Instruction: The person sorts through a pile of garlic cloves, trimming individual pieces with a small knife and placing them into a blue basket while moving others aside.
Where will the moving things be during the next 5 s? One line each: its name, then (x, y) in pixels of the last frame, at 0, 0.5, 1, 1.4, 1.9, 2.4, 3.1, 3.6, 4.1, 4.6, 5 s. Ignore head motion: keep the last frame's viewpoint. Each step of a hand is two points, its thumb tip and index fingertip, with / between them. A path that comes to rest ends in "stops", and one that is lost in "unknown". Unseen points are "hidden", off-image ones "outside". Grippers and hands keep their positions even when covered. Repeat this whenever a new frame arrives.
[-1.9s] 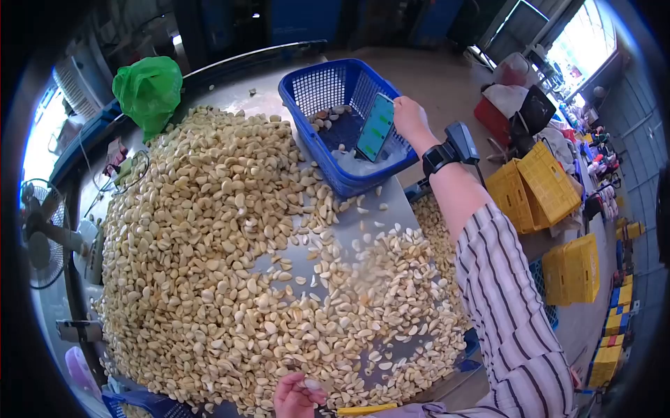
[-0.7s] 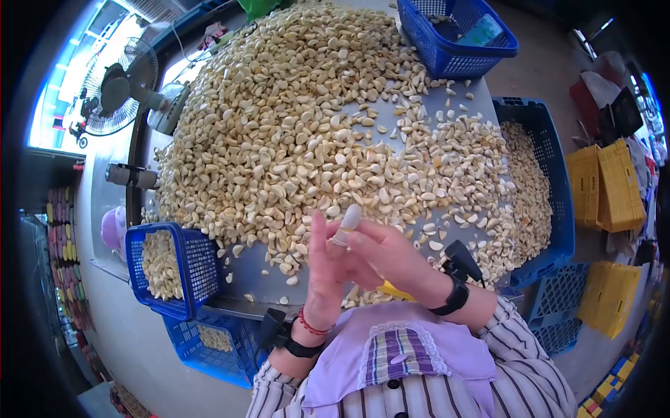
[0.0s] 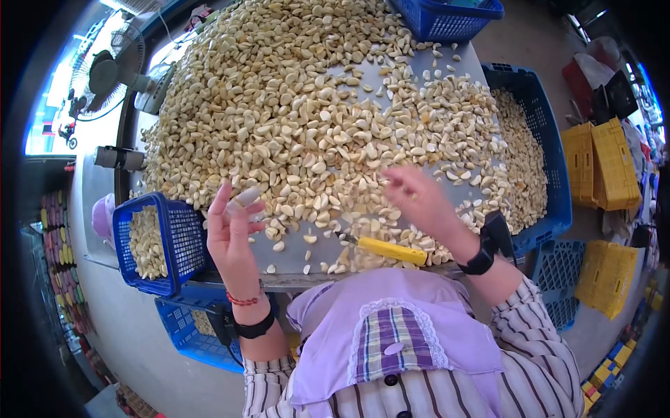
thin rubber band: hidden hidden (312, 217) (319, 228) (334, 222) (284, 240) (216, 266) (99, 237) hidden hidden hidden
left hand: (243, 210)/(225, 183) (287, 225)/(270, 192) (311, 236)/(286, 195) (310, 240)/(298, 198) (301, 248)/(287, 207) (261, 264)/(258, 237) (219, 275)/(211, 274) (94, 242)/(92, 237) (136, 240)/(133, 223) (247, 279)/(241, 256) (272, 220)/(267, 203)
right hand: (388, 194)/(384, 174) (352, 238)/(349, 226) (328, 227)/(328, 219) (329, 226)/(329, 222) (336, 211)/(342, 208) (351, 179)/(357, 179) (225, 269)/(223, 265) (226, 198)/(229, 198) (164, 226)/(170, 207) (217, 272)/(218, 268) (308, 228)/(310, 198)

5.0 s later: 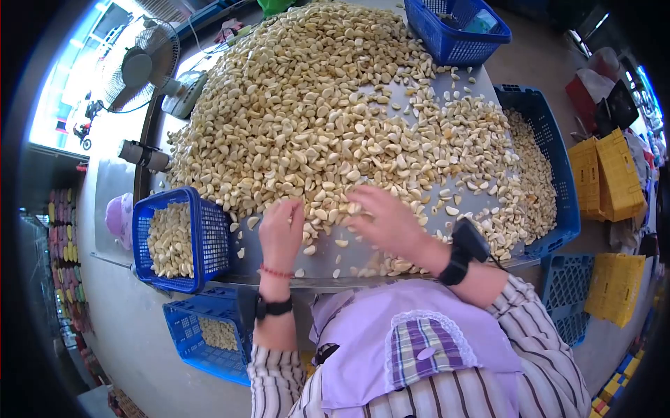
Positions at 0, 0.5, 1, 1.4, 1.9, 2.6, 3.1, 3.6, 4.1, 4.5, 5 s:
small yellow-handled knife: (405, 242) (412, 231) (419, 208) (403, 238) (448, 219) (407, 217) (429, 217) (416, 207) (407, 222) (422, 226) (426, 223)
handful of garlic cloves: hidden hidden (335, 213) (370, 242) (337, 228) (375, 207) (325, 237) (360, 220) (377, 218) (319, 217) (347, 210)
left hand: (312, 218)/(308, 202) (298, 186)/(301, 178) (340, 220)/(336, 215) (372, 248)/(372, 241) (342, 225)/(345, 218) (371, 216)/(369, 208) (318, 234)/(319, 228) (359, 224)/(357, 219) (375, 232)/(364, 222) (334, 210)/(332, 206) (359, 188)/(354, 181)
right hand: (351, 222)/(354, 195) (410, 241)/(402, 222) (410, 215)/(406, 196) (390, 248)/(370, 227) (421, 188)/(410, 183) (392, 222)/(386, 196) (413, 191)/(403, 182) (407, 204)/(399, 196) (396, 229)/(378, 206) (403, 199)/(393, 192) (410, 194)/(398, 188)

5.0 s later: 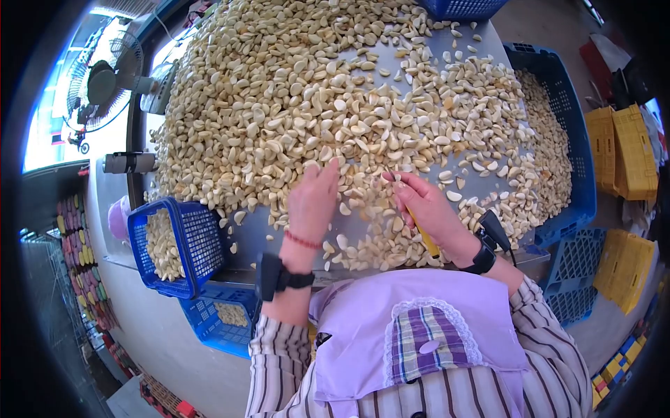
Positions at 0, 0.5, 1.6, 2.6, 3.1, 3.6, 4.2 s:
small yellow-handled knife: (418, 224) (400, 206) (400, 202) (378, 216) (474, 189) (455, 208) (409, 225)
handful of garlic cloves: (326, 211) (360, 202) (332, 184) (353, 208) (344, 188) (362, 192) (364, 211)
left hand: (340, 181)/(334, 172) (368, 212)/(369, 202) (329, 191)/(330, 184) (346, 212)/(340, 216) (336, 173)/(345, 173) (374, 192)/(367, 181) (370, 221)/(361, 208)
right hand: (398, 189)/(385, 179) (388, 208)/(378, 183) (386, 204)/(378, 182) (371, 222)/(355, 200) (478, 147)/(464, 134) (453, 170)/(438, 158) (392, 235)/(385, 192)

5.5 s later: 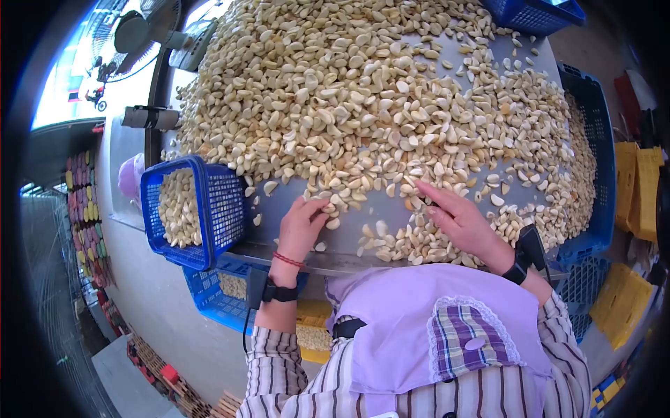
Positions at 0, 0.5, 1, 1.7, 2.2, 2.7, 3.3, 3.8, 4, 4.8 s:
small yellow-handled knife: (433, 206) (407, 235) (442, 243) (391, 233) (411, 220) (416, 223) (436, 229) (451, 226) (421, 198) (424, 221)
handful of garlic cloves: (327, 208) (372, 220) (289, 218) (369, 239) (258, 189) (384, 210) (271, 179) (295, 159) (319, 183) (394, 200)
left hand: (326, 218)/(324, 202) (371, 237)/(361, 222) (285, 202)/(290, 194) (366, 251)/(368, 248) (268, 184)/(263, 181) (375, 221)/(378, 212) (256, 160)/(264, 164) (288, 164)/(286, 161) (318, 183)/(321, 169) (380, 216)/(382, 200)
right hand: (430, 213)/(421, 182) (396, 247)/(379, 205) (410, 205)/(397, 195) (394, 245)/(372, 223) (404, 226)/(390, 207) (400, 233)/(386, 192) (419, 197)/(401, 179) (435, 189)/(420, 169) (417, 203)/(406, 177) (408, 232)/(400, 181)

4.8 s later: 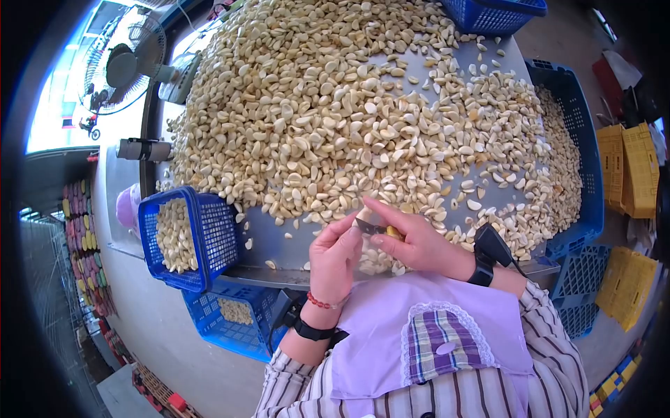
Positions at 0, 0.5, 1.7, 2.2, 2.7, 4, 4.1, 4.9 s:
small yellow-handled knife: (393, 232) (411, 243) (426, 232) (397, 235) (406, 234) (416, 226) (416, 225) (415, 203)
handful of garlic cloves: (364, 215) (337, 228) hidden hidden hidden hidden hidden hidden
handful of garlic cloves: hidden hidden hidden (371, 227) (295, 195) (296, 181) (298, 180) (311, 171)
left hand: (352, 231)/(354, 216) (325, 237)/(335, 225) (364, 229)/(364, 219) (360, 240)/(358, 230) (299, 200)/(300, 204) (286, 170)/(301, 162) (299, 144)/(293, 138) (312, 157)/(317, 155)
right hand: (378, 243)/(367, 197) (386, 215)/(372, 196) (408, 194)/(395, 183) (382, 247)/(369, 218) (390, 221)/(377, 203) (398, 203)/(388, 185) (395, 204)/(386, 185) (405, 203)/(397, 182)

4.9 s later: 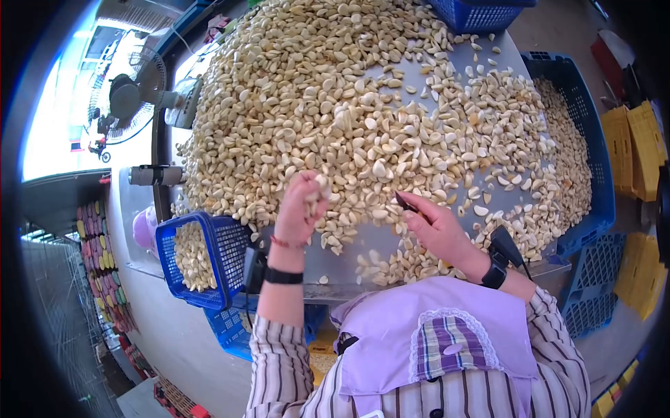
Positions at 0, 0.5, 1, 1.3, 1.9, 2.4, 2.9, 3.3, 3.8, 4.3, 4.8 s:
small yellow-handled knife: (418, 217) (408, 238) (428, 239) (430, 243) (432, 239) (413, 230) (408, 242) (421, 253) (410, 248) (415, 253) (426, 243)
handful of garlic cloves: (316, 192) (382, 217) (314, 211) (354, 221) (337, 200) (360, 222) (379, 226) (370, 222) (374, 222) (353, 247) hidden
left hand: (316, 179)/(322, 176) (370, 227)/(377, 219) (326, 208)/(325, 200) (351, 222)/(349, 219) (351, 201)/(349, 197) (361, 230)/(362, 217) (369, 234)/(369, 228) (362, 235)/(360, 230) (365, 234)/(364, 231) (337, 251)/(344, 252) (194, 244)/(174, 241)
right hand: (408, 218)/(400, 197) (391, 248)/(385, 202) (409, 208)/(401, 190) (408, 216)/(400, 197) (411, 214)/(404, 198) (399, 235)/(391, 204) (392, 249)/(388, 206) (400, 233)/(393, 207) (391, 241)/(382, 212) (393, 229)/(382, 209) (408, 209)/(395, 194)

